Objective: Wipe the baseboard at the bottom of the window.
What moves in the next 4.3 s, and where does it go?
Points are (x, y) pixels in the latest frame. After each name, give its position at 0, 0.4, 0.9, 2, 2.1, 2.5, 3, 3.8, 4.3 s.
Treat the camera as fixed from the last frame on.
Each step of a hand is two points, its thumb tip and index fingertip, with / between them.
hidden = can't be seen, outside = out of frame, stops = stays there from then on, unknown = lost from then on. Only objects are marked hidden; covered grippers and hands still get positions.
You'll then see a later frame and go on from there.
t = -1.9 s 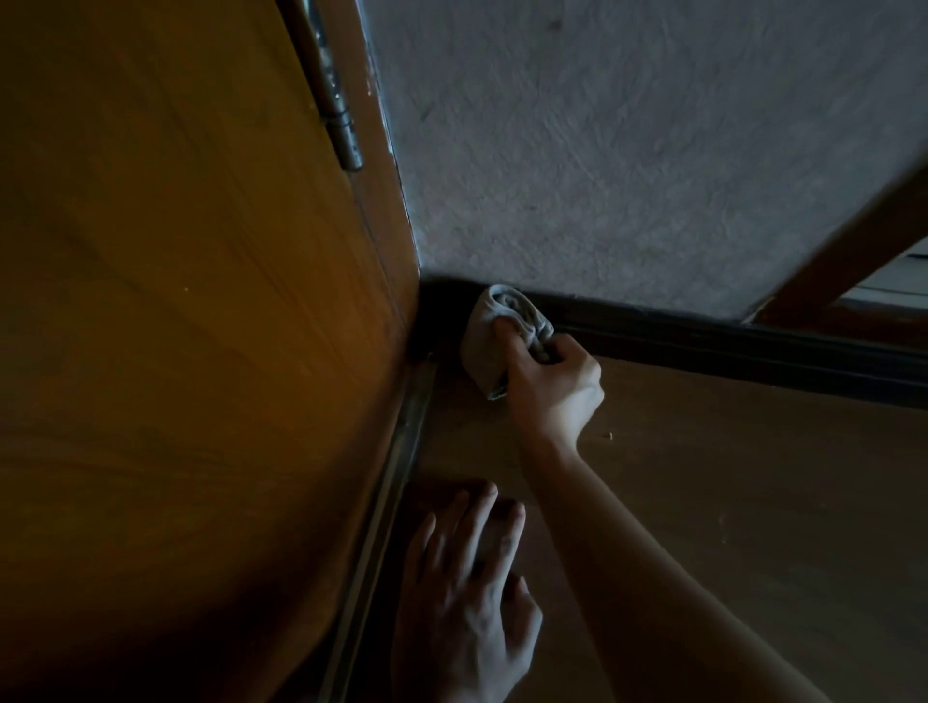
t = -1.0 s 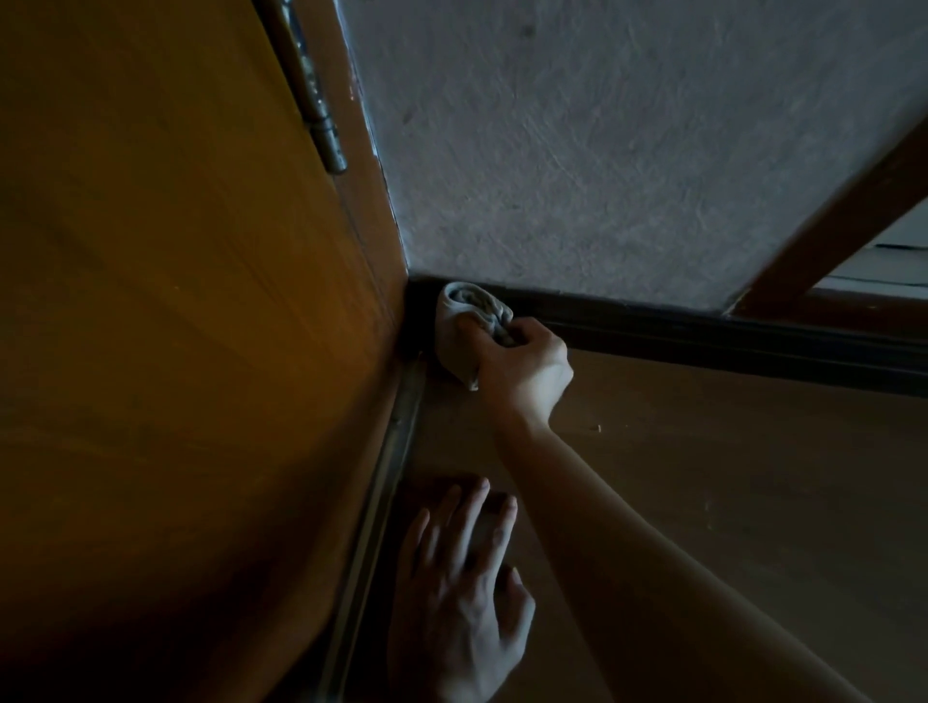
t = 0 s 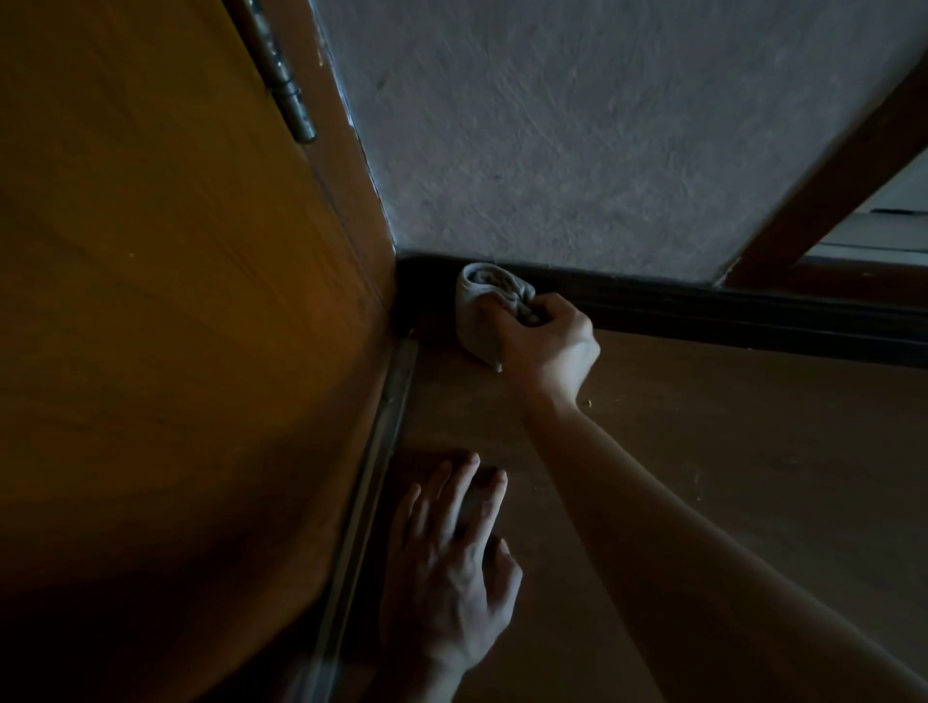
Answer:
folded gray cloth: (490, 309) (497, 309) (554, 316) (560, 318) (606, 326) (669, 337) (620, 326) (630, 331) (808, 357)
left hand: (503, 553)/(501, 479) (506, 551)/(502, 480) (536, 534)/(523, 464) (535, 531)/(521, 463) (535, 532)/(521, 464) (537, 529)/(519, 462) (538, 534)/(519, 462) (538, 532)/(518, 465) (641, 550)/(620, 484)
right hand: (493, 293)/(513, 307) (497, 293)/(519, 304) (557, 306)/(572, 316) (563, 306)/(583, 314) (612, 312)/(633, 320) (673, 334)/(688, 349) (631, 318)/(640, 333) (638, 322)/(650, 333) (822, 347)/(830, 362)

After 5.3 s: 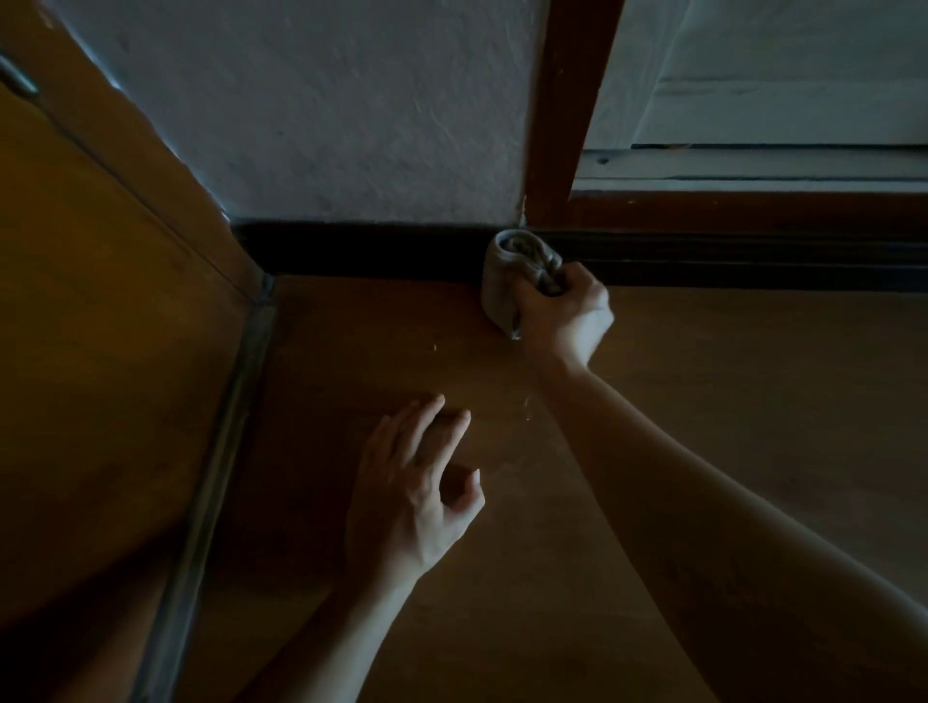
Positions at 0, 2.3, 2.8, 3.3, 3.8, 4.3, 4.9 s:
folded gray cloth: (518, 277) (635, 262) (665, 274) (713, 272) (865, 281) (801, 282) (643, 278)
left hand: (471, 473)/(459, 418) (641, 476)/(609, 407) (644, 464)/(615, 404) stops
right hand: (521, 275)/(534, 281) (636, 246)/(655, 262) (667, 263)/(682, 277) (717, 263)/(732, 275) (871, 263)/(890, 278) (805, 276)/(816, 285) (642, 273)/(651, 290)

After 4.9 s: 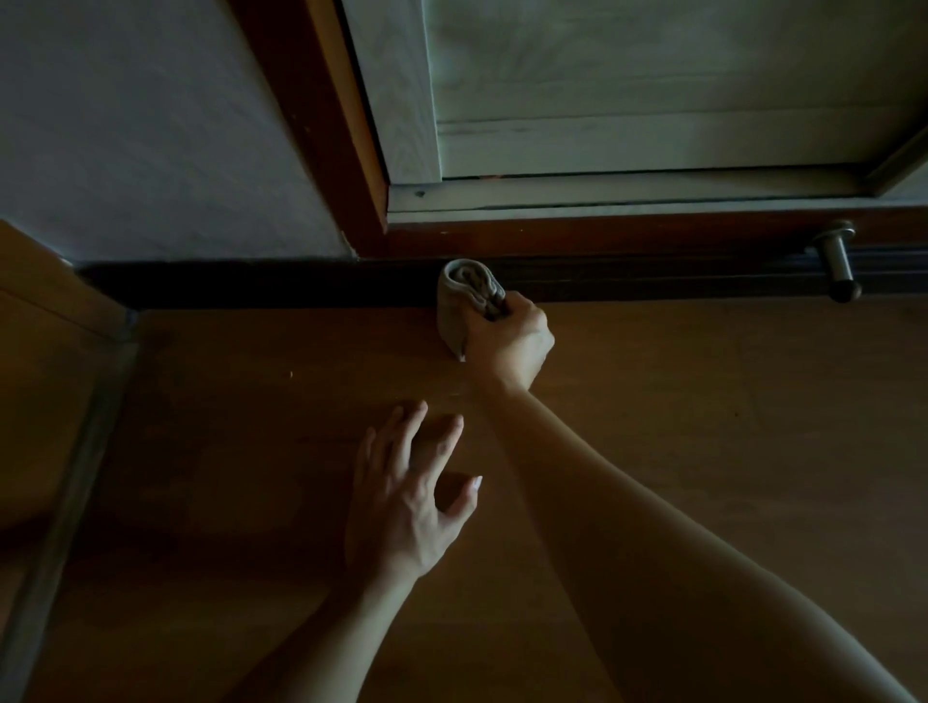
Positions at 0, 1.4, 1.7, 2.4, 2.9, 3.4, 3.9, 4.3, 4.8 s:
folded gray cloth: (468, 302) (592, 297) (635, 296) (620, 298) (640, 300) (661, 300) (761, 297) (727, 296) (648, 302)
left hand: (473, 477)/(454, 420) (571, 459)/(553, 404) (581, 450)/(570, 399) stops
right hand: (467, 297)/(478, 312) (607, 285)/(615, 288) (656, 277)/(661, 283) (627, 284)/(638, 283) (651, 287)/(666, 284) (669, 290)/(678, 295) (786, 283)/(786, 292) (742, 284)/(747, 298) (660, 289)/(669, 295)

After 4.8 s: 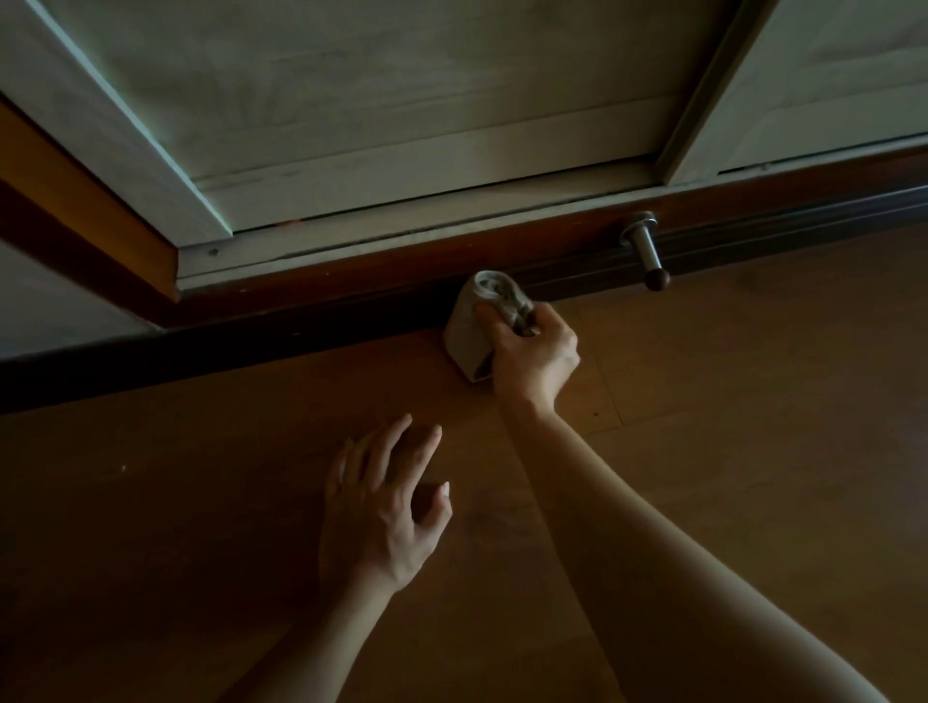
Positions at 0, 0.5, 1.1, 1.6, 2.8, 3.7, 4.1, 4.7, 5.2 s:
folded gray cloth: (484, 320) (549, 310) (599, 301) (676, 283) (671, 282) (781, 257) (777, 258) (708, 274) (657, 286)
left hand: (444, 486)/(431, 433) (445, 479)/(429, 429) (582, 425)/(564, 381) (588, 429)/(566, 376) (648, 422)/(623, 373) stops
right hand: (490, 307)/(506, 309) (563, 284)/(567, 286) (619, 284)/(627, 280) (689, 263)/(700, 263) (683, 264)/(689, 258) (798, 238)/(804, 236) (799, 241)/(801, 246) (728, 259)/(733, 263) (666, 276)/(670, 275)

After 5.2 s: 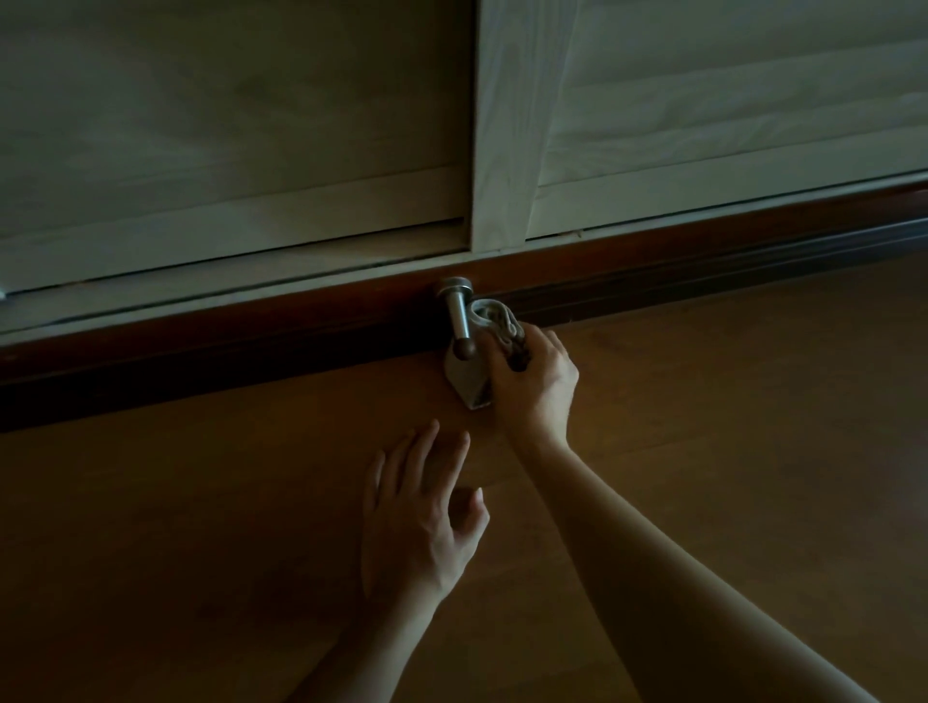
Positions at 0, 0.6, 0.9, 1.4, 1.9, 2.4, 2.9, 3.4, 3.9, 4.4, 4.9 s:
folded gray cloth: (484, 349) (607, 322) (591, 324) (619, 312) (629, 311) (701, 295) (671, 301) (705, 295) (805, 280) (727, 297) (631, 315)
left hand: (475, 489)/(456, 436) (543, 476)/(524, 420) (569, 467)/(549, 411) (580, 463)/(556, 403) (630, 432)/(605, 384) (644, 421)/(614, 377) (635, 423)/(612, 376) (636, 421)/(614, 376) (635, 420)/(609, 379) (629, 424)/(604, 384) (588, 458)/(570, 411)
right hand: (489, 341)/(500, 337) (618, 309)/(626, 311) (600, 311)/(609, 306) (630, 296)/(640, 290) (638, 298)/(648, 288) (716, 286)/(727, 279) (680, 289)/(686, 281) (716, 282)/(724, 280) (820, 265)/(824, 276) (738, 289)/(749, 294) (639, 307)/(652, 319)

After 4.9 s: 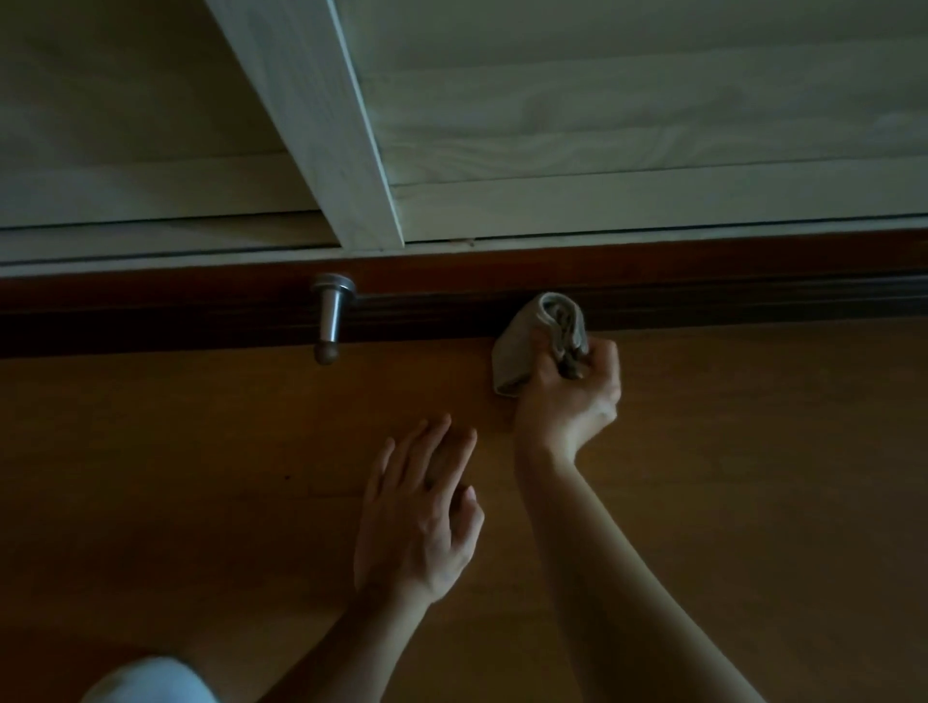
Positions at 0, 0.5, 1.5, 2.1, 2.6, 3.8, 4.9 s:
folded gray cloth: (538, 341) (525, 345) (686, 336) (703, 325) (729, 327) (771, 327) (898, 325)
left hand: (467, 488)/(464, 433) (470, 484)/(464, 431) (613, 458)/(596, 401) (617, 463)/(597, 402) (609, 462)/(595, 400) (670, 462)/(647, 403) (668, 457)/(642, 401)
right hand: (549, 333)/(560, 349) (534, 335)/(552, 348) (703, 332)/(725, 347) (712, 310)/(730, 316) (741, 310)/(755, 321) (782, 306)/(798, 321) (910, 317)/outside

